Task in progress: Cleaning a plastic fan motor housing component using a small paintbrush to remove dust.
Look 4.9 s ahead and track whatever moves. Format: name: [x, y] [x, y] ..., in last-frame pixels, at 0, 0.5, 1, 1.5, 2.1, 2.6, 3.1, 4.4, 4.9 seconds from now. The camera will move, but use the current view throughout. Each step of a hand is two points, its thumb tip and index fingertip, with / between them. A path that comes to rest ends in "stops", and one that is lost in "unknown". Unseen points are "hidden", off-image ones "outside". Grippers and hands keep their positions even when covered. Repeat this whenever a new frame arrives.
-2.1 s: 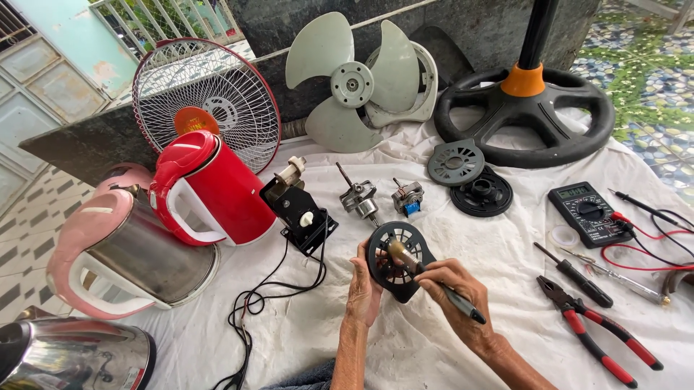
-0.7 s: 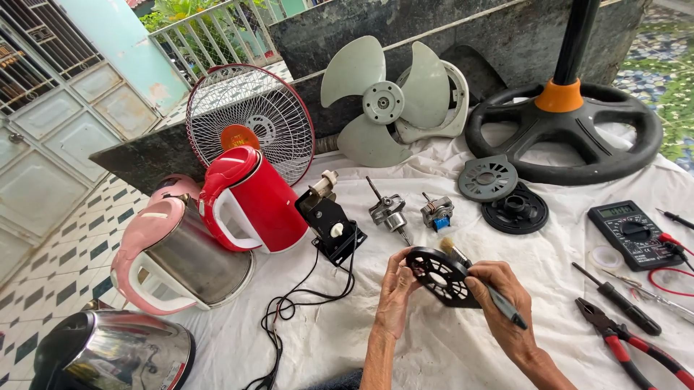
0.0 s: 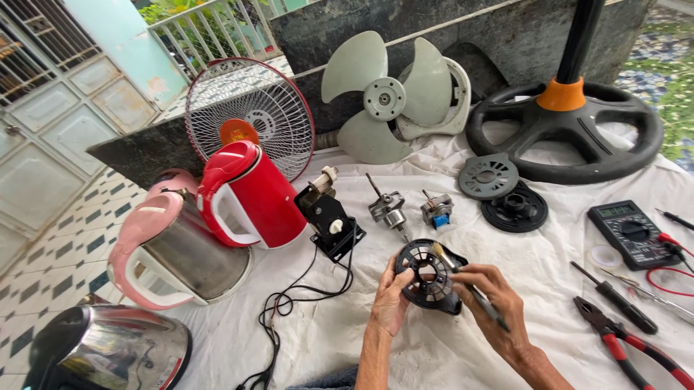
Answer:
black plastic fan motor housing: [429, 276] [432, 279] [431, 280] [419, 276] [417, 275] [413, 274] stops
small gray-handled paintbrush: [470, 286] [462, 291] [464, 291] [463, 291] [473, 282] [473, 284] [465, 286] [459, 300] [461, 296]
left hand: [410, 269]/[407, 246] [415, 269]/[413, 245] [416, 272]/[416, 252] [401, 261]/[402, 247] [400, 263]/[399, 247] [397, 262]/[394, 246] stops
right hand: [455, 283]/[452, 276] [452, 285]/[448, 282] [443, 296]/[438, 289] [450, 289]/[444, 283] [454, 282]/[452, 280] [454, 282]/[453, 283] [450, 286]/[448, 288] [442, 298]/[440, 304] [445, 295]/[445, 294]

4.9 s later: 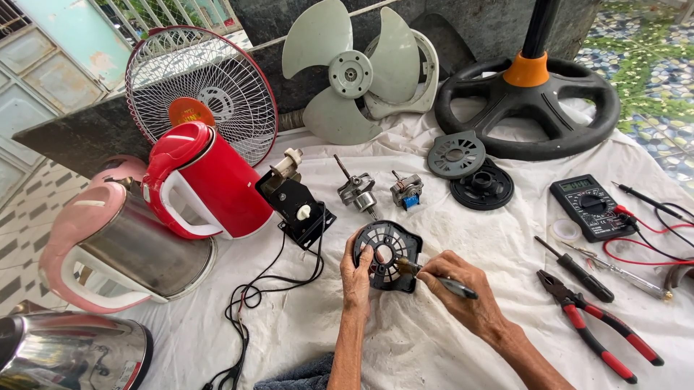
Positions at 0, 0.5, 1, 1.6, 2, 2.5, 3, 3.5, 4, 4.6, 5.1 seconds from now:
black plastic fan motor housing: [387, 256] [387, 257] [394, 257] [396, 259] [398, 260] [401, 260] [401, 264] [403, 267] stops
small gray-handled paintbrush: [436, 280] [436, 281] [426, 290] [428, 284] [425, 287] [423, 289] [444, 274] [433, 277] [431, 278] [437, 272] [438, 272]
left hand: [368, 247]/[365, 231] [369, 247]/[366, 231] [360, 248]/[363, 237] [362, 249]/[366, 237] [364, 249]/[369, 237] [366, 249]/[369, 236] [363, 248]/[377, 236] [368, 249]/[388, 238] [372, 249]/[384, 237] [371, 247]/[387, 237] [374, 245]/[391, 238]
right hand: [420, 279]/[419, 278] [421, 276]/[422, 281] [410, 289]/[407, 291] [414, 280]/[409, 284] [408, 285]/[405, 290] [405, 290]/[404, 292] [429, 267]/[426, 270] [424, 271]/[413, 275] [420, 273]/[411, 278] [427, 265]/[420, 266] [429, 266]/[421, 269]

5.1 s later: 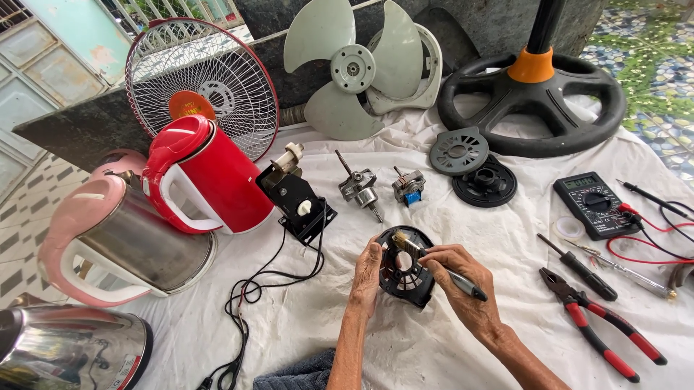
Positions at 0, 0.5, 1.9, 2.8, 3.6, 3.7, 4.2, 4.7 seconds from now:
small gray-handled paintbrush: [439, 268] [440, 270] [443, 267] [453, 263] [453, 267] [450, 268] [450, 271] [445, 272]
left hand: [374, 241]/[392, 234] [376, 240]/[395, 239] [392, 249]/[389, 234] stops
right hand: [429, 261]/[422, 265] [431, 262]/[422, 267] [433, 258]/[426, 263] [443, 253]/[437, 261] [439, 257]/[440, 269] [435, 259]/[437, 270] [436, 260]/[440, 276] [433, 263]/[437, 278]

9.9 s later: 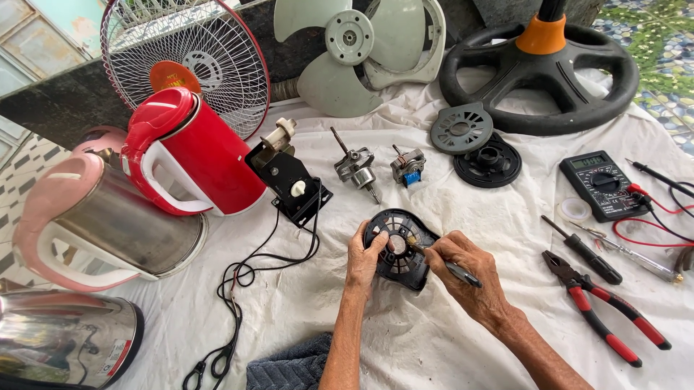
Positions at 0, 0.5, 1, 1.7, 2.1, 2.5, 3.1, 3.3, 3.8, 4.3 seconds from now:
small gray-handled paintbrush: [444, 262] [444, 264] [445, 263] [455, 252] [452, 244] [454, 230] [463, 236] [462, 232] [460, 233] [451, 235]
left hand: [386, 232]/[386, 227] [386, 232]/[385, 229] [387, 232]/[386, 229] [388, 234]/[390, 219] [390, 231]/[388, 226] [389, 231]/[387, 224] [386, 229]/[387, 224] [385, 226]/[391, 226] [385, 227]/[385, 224] [385, 236]/[370, 219]
right hand: [428, 253]/[432, 264] [429, 253]/[432, 264] [430, 252]/[431, 263] [443, 234]/[440, 249] [446, 234]/[438, 244] [453, 212]/[441, 231] [459, 215]/[451, 232] [458, 216]/[450, 225] [456, 216]/[449, 227] [444, 221]/[438, 231]

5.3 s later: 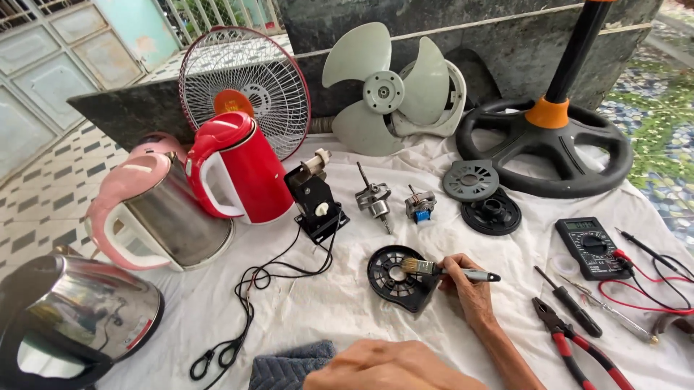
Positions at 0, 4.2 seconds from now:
left hand: [648, 365]/[638, 354] outside

